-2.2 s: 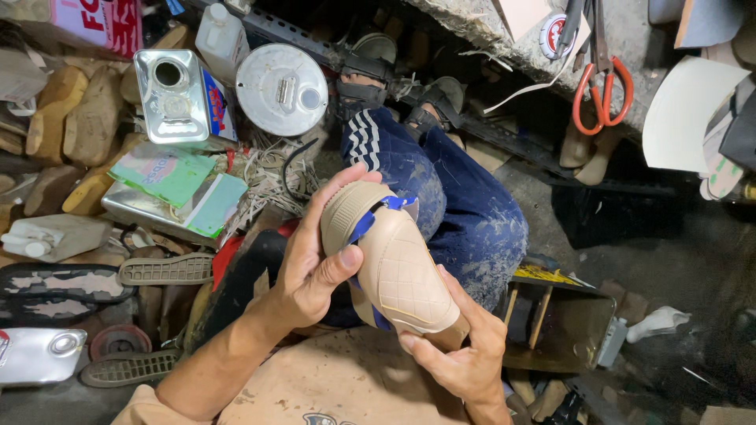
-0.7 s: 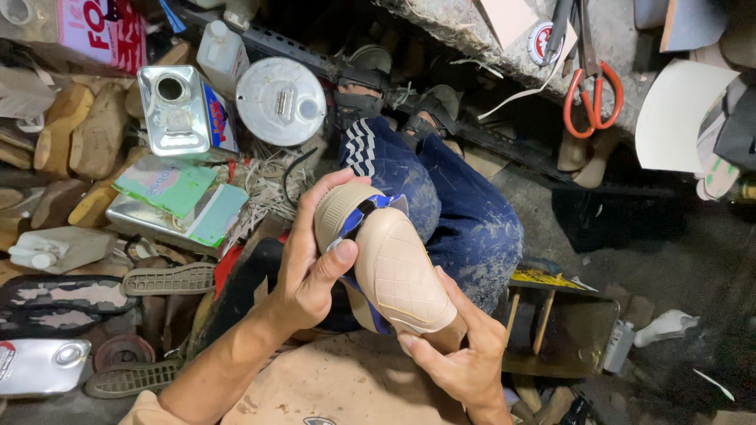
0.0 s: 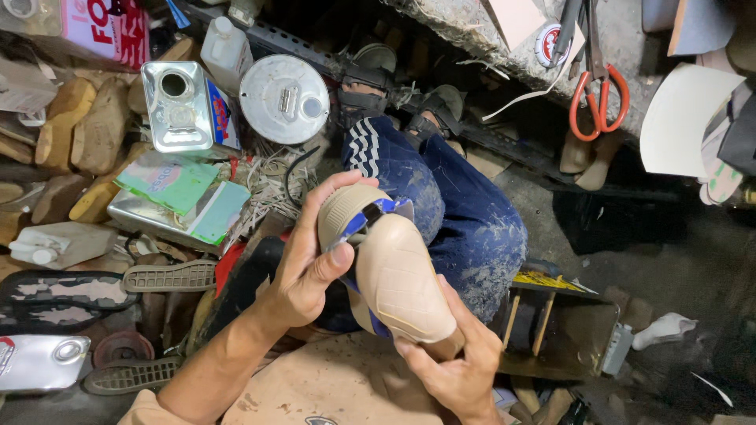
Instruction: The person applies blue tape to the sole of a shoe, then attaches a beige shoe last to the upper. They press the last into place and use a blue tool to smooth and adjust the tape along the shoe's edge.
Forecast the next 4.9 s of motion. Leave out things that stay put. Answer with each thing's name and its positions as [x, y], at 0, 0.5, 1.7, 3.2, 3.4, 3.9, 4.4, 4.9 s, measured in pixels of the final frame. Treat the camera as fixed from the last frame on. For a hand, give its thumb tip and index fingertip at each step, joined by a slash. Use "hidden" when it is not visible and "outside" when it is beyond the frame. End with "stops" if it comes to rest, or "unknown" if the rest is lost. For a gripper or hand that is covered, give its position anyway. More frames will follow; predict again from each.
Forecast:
beige shoe upper on wooden last: [404, 286] [414, 302] [404, 294] [464, 324] [469, 317] [473, 313] stops
beige rubber sole with blue tape: [352, 227] [362, 243] [361, 237] [434, 389] [440, 385] [444, 382] stops
left hand: [347, 255]/[357, 182] [365, 282]/[370, 201] [352, 275]/[372, 207] [442, 404]/[457, 342] [449, 392]/[456, 334] [444, 394]/[457, 331] [445, 393]/[459, 329] [440, 389]/[454, 326]
right hand: [402, 346]/[449, 291] [406, 359]/[456, 310] [398, 354]/[444, 299] [453, 227]/[439, 267] [495, 247]/[463, 232] [439, 391]/[490, 365] [436, 396]/[511, 367] [447, 390]/[498, 380]

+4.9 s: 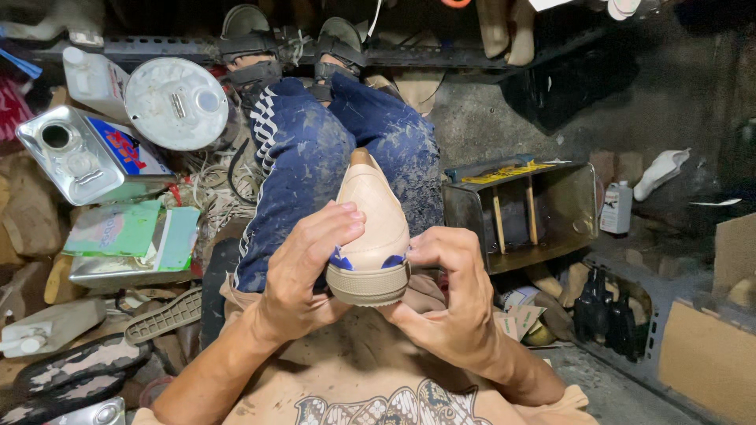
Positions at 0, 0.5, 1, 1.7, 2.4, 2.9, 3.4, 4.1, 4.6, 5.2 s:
beige shoe upper on wooden last: [372, 215] [372, 211] [374, 217] [375, 216] [377, 218] [370, 216] [376, 217] [367, 215] [361, 223] [355, 240]
beige rubber sole with blue tape: [367, 286] [368, 281] [371, 291] [371, 288] [375, 297] [363, 288] [371, 293] [366, 293] [367, 309] [353, 327]
left hand: [363, 297]/[357, 235] [362, 299]/[358, 233] [365, 302]/[368, 240] [367, 298]/[369, 237] [363, 298]/[377, 246] [360, 289]/[361, 236] [359, 293]/[366, 241] [359, 296]/[359, 245] [371, 336]/[352, 243] [358, 343]/[360, 272]
right hand: [382, 296]/[417, 266] [365, 312]/[420, 239] [382, 309]/[413, 276] [384, 306]/[419, 270] [394, 298]/[427, 291] [373, 304]/[409, 273] [384, 304]/[416, 277] [374, 308]/[403, 278] [381, 329]/[424, 239] [388, 346]/[416, 246]

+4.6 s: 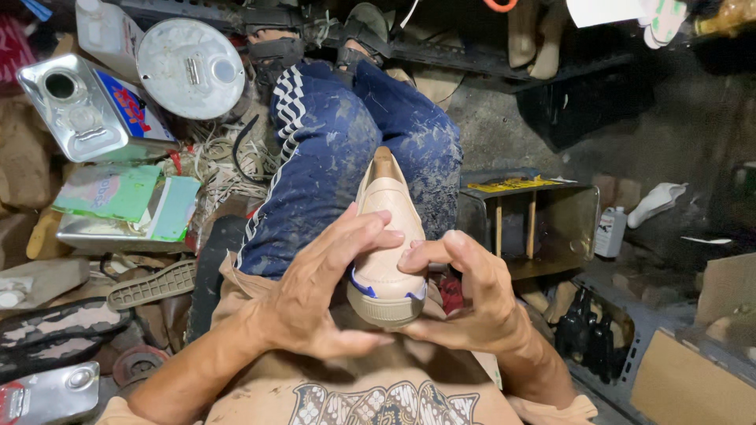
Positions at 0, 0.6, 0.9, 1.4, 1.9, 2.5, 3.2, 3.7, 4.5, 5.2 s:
beige shoe upper on wooden last: [389, 218] [381, 234] [402, 222] [352, 195] [370, 174] [371, 168] [362, 153] [358, 149] [380, 146] [387, 126]
beige rubber sole with blue tape: [385, 307] [368, 323] [387, 278] [378, 219] [372, 229] [372, 217] [369, 197] [371, 192] [393, 191] [393, 170]
left hand: [384, 334]/[379, 238] [370, 339]/[382, 269] [340, 350]/[293, 269] [368, 278]/[340, 227] [359, 267]/[338, 227] [365, 254]/[347, 226] [367, 243]/[345, 223] [362, 247]/[334, 217] [383, 207]/[382, 172] [393, 199]/[388, 152]
right hand: [392, 327]/[456, 243] [398, 345]/[446, 249] [557, 236]/[490, 182] [378, 220]/[375, 136] [381, 246]/[385, 189] [381, 231]/[387, 172] [373, 200]/[377, 134] [385, 219]/[397, 130] [396, 218]/[414, 171] [388, 193]/[419, 160]

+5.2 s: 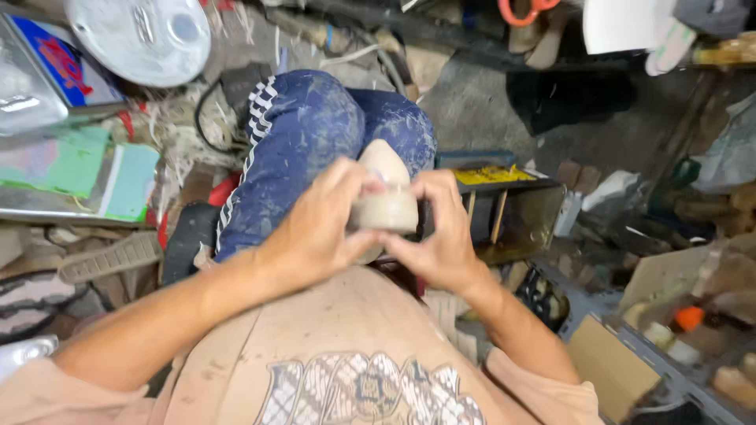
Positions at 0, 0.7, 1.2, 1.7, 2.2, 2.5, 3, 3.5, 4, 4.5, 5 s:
beige shoe upper on wooden last: [383, 168] [370, 189] [365, 180] [358, 163] [360, 153] [367, 172] [365, 324] [371, 360] [342, 316] [318, 238] [302, 256]
beige rubber sole with blue tape: [385, 216] [372, 233] [372, 222] [365, 201] [363, 184] [370, 200] [373, 362] [377, 394] [351, 361] [330, 271] [308, 300]
left hand: [382, 247]/[382, 197] [373, 265]/[363, 220] [375, 253]/[360, 209] [381, 224]/[355, 187] [378, 217]/[355, 165] [380, 234]/[354, 164] [388, 378]/[372, 303] [397, 410]/[383, 346] outside/[310, 333] [301, 292]/[286, 240] [310, 321]/[281, 268]
right hand: [377, 238]/[413, 209] [370, 261]/[389, 220] [373, 246]/[397, 212] [374, 226]/[390, 188] [375, 214]/[388, 133] [377, 235]/[384, 150] [385, 367]/[407, 288] [388, 400]/[410, 320] [376, 323]/[405, 258] [376, 261]/[375, 221] [333, 280]/[341, 252]

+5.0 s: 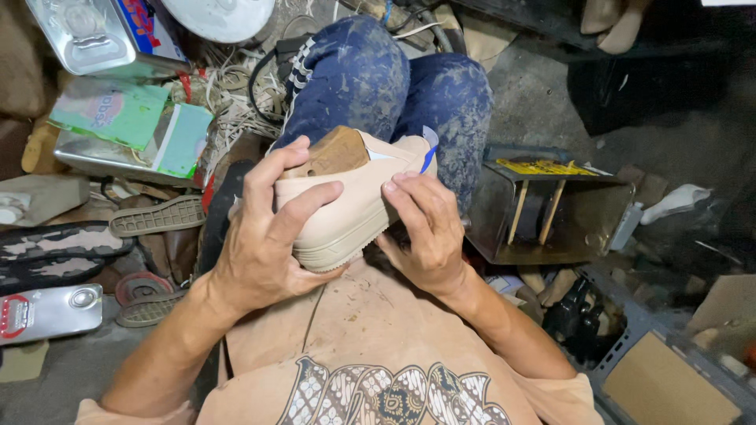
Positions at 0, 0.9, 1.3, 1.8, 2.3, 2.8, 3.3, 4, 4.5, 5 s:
beige shoe upper on wooden last: [352, 187] [378, 176] [380, 179] [381, 195] [376, 192] [369, 185] [367, 184] [378, 183] stops
beige rubber sole with blue tape: [354, 237] [378, 223] [380, 222] [376, 240] [370, 244] [361, 237] [371, 229] [389, 219] [382, 222] [384, 222]
left hand: [355, 260]/[331, 190] [377, 249]/[358, 177] [382, 244]/[356, 172] [378, 258]/[353, 191] [378, 265]/[348, 199] [366, 257]/[337, 188] [370, 260]/[344, 197] [358, 254]/[337, 202] [350, 254]/[330, 201] [347, 256]/[323, 197]
right hand: [381, 224]/[394, 189] [409, 204]/[434, 201] [401, 213]/[421, 179] [409, 221]/[428, 230] [386, 240]/[398, 213] [381, 224]/[398, 221] [378, 228]/[393, 192] [441, 221]/[491, 150] [411, 221]/[424, 198] [397, 232]/[429, 148]

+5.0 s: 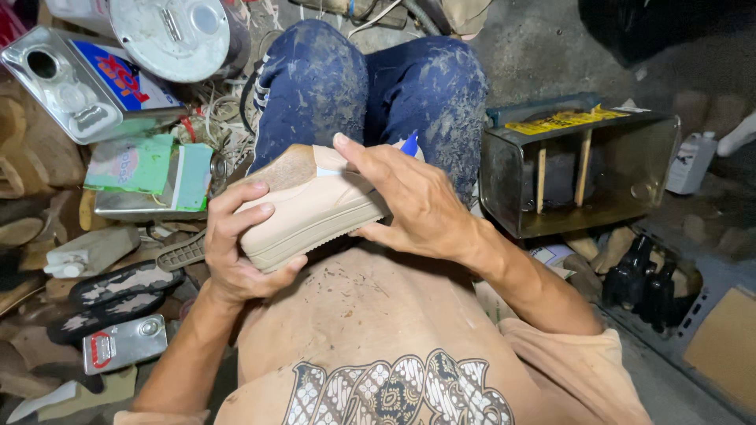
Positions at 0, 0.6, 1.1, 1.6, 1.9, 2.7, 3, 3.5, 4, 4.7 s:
beige shoe upper on wooden last: [319, 195] [331, 183] [345, 207] [399, 196] [404, 181] [476, 218] [478, 238] [369, 193] [349, 198] [337, 179]
beige rubber sole with blue tape: [331, 229] [351, 216] [363, 255] [399, 258] [403, 239] [467, 266] [470, 282] [376, 241] [352, 245] [355, 219]
left hand: [310, 268]/[269, 216] [312, 260]/[274, 212] [349, 282]/[281, 205] [411, 304]/[373, 212] [419, 300]/[386, 197] [511, 316]/[528, 191] [519, 326]/[526, 235] [401, 297]/[374, 161] [367, 280]/[339, 198] [308, 270]/[284, 198]
right hand: [347, 237]/[342, 149] [468, 176]/[482, 134] [403, 216]/[411, 154] [421, 211]/[445, 143] [431, 211]/[451, 144] [501, 310]/[501, 198] [494, 318]/[501, 217] [391, 267]/[421, 168] [362, 264]/[370, 194] [454, 199]/[487, 127]

